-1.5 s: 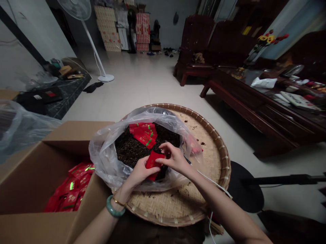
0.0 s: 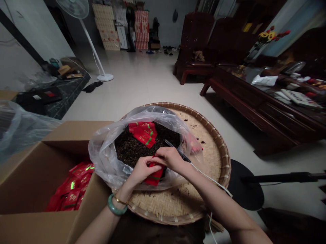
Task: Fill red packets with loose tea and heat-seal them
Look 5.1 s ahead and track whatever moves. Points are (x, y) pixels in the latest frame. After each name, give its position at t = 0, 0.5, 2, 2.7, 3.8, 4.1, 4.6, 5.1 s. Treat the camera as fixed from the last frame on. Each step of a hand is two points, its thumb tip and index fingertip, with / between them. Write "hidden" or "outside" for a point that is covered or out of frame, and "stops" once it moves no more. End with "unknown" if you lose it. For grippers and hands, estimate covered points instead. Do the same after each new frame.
black corded heat sealer: (178, 153) (178, 153) (178, 153) (174, 150) (167, 159) stops
left hand: (160, 167)/(162, 165) (161, 166)/(158, 165) (165, 168)/(162, 167) (163, 162)/(161, 162) (164, 166)/(161, 164) (165, 166)/(161, 164) (158, 153)/(158, 152) (162, 164)/(160, 157)
right hand: (150, 161)/(155, 161) (156, 163)/(154, 158) (147, 160)/(155, 161) (173, 153)/(171, 144) (166, 160)/(161, 156) (166, 162)/(161, 157) stops

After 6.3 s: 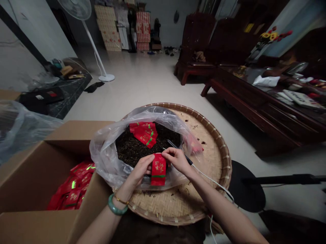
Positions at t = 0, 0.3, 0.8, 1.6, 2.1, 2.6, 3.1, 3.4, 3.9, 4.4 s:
red foil tea packet: (159, 169) (107, 159) hidden hidden hidden hidden hidden hidden hidden hidden
red foil tea packet: (148, 138) (148, 138) (143, 137) (145, 139) (145, 139) (148, 144) (150, 153) (149, 155) (149, 152) (150, 156)
left hand: (160, 158)/(162, 160) (113, 167)/(116, 149) (133, 148)/(131, 143) (139, 138)/(138, 133) (141, 138)/(141, 139) (148, 144)/(147, 139) (149, 150)/(151, 149) (148, 152)/(150, 149) (147, 154)/(147, 151) (144, 151)/(149, 146)
right hand: (161, 153)/(162, 156) (172, 142)/(167, 145) (151, 143)/(150, 139) (154, 142)/(152, 144) (154, 142)/(151, 135) (154, 137)/(151, 133) (155, 144)/(154, 144) (156, 147)/(157, 148) (159, 151)/(161, 154) (155, 155)/(148, 154)

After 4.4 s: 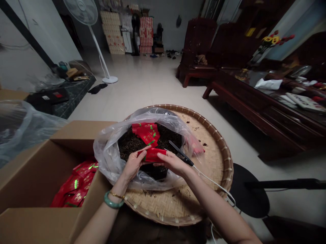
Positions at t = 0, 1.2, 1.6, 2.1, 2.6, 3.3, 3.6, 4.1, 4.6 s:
red foil tea packet: (152, 155) (146, 156) (141, 153) (140, 153) (140, 153) (141, 153) (141, 153) (143, 155) (145, 155)
handful of loose dark tea leaves: hidden hidden hidden hidden (157, 154) (159, 159) (161, 158) (164, 154) (162, 153)
left hand: (146, 150)/(150, 146) (146, 159)/(147, 149) (143, 157)/(141, 148) (141, 157)/(140, 148) (141, 157)/(140, 148) (142, 157)/(141, 148) (142, 157)/(141, 148) (144, 158)/(143, 149) (146, 159)/(145, 149)
right hand: (157, 154)/(150, 154) (164, 141)/(157, 147) (150, 171)/(149, 153) (151, 166)/(146, 155) (154, 158)/(153, 153) (155, 152)/(155, 153) (159, 150)/(158, 152) (166, 147)/(161, 144) (166, 147)/(161, 145)

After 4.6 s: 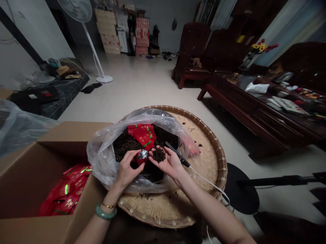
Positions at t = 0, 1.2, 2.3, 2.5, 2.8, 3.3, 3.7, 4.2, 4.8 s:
red foil tea packet: (141, 158) (144, 159) (144, 161) (144, 160) (143, 160) (141, 161) (141, 164) stops
left hand: (142, 161)/(141, 152) (144, 164)/(145, 152) (144, 165)/(145, 152) (145, 165)/(146, 152) (144, 166)/(145, 152) (143, 165)/(143, 152) (144, 166)/(144, 153) (145, 167)/(145, 152) (147, 169)/(148, 157)
right hand: (162, 148)/(158, 147) (161, 154)/(153, 149) (155, 158)/(147, 157) (153, 160)/(144, 161) (151, 159)/(142, 156) (154, 156)/(149, 150) (149, 163)/(145, 155) (149, 162)/(141, 156) (150, 166)/(147, 166)

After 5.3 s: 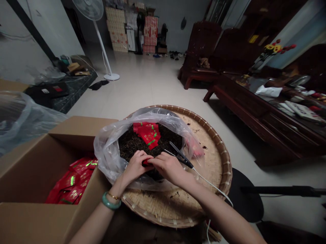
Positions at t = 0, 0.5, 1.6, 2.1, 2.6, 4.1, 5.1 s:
red foil tea packet: (148, 163) (148, 162) (152, 168) (152, 165) (151, 166) (154, 168) (152, 166)
black corded heat sealer: (181, 157) (181, 157) (181, 157) (176, 156) (178, 152) (169, 156) (176, 158)
left hand: (152, 165)/(153, 160) (152, 164)/(152, 162) (160, 172)/(158, 165) (160, 169)/(157, 163) (159, 168)/(157, 164) (162, 167)/(159, 163) (151, 152)/(159, 159)
right hand: (154, 165)/(147, 163) (149, 169)/(153, 166) (149, 153)/(154, 155) (169, 154)/(172, 142) (172, 156)/(171, 144) (163, 158)/(158, 152) (172, 160)/(172, 151)

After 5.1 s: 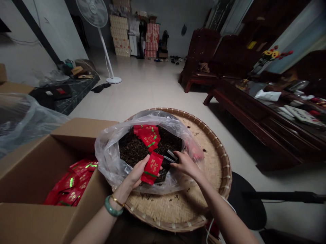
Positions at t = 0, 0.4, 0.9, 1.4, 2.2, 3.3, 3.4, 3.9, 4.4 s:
red foil tea packet: (152, 168) (154, 176) (80, 157) hidden hidden hidden hidden hidden hidden
red foil tea packet: (150, 141) (150, 141) (150, 141) (148, 139) (152, 143) (151, 161) (150, 164) (150, 174) (152, 173)
black corded heat sealer: (176, 160) (178, 164) (183, 172) stops
left hand: (151, 154)/(159, 161) (157, 162)/(160, 166) (96, 145)/(95, 142) (139, 148)/(138, 142) (149, 140)/(150, 139) (150, 163)/(149, 159) (150, 165)/(151, 160) (142, 161)/(151, 162) (148, 177)/(155, 164)
right hand: (172, 162)/(172, 153) (155, 157)/(157, 161) (160, 144)/(158, 144) (154, 144)/(152, 143) (155, 142)/(155, 142) (161, 160)/(160, 162) (160, 164)/(158, 165) (157, 169)/(148, 179) (158, 166)/(148, 178)

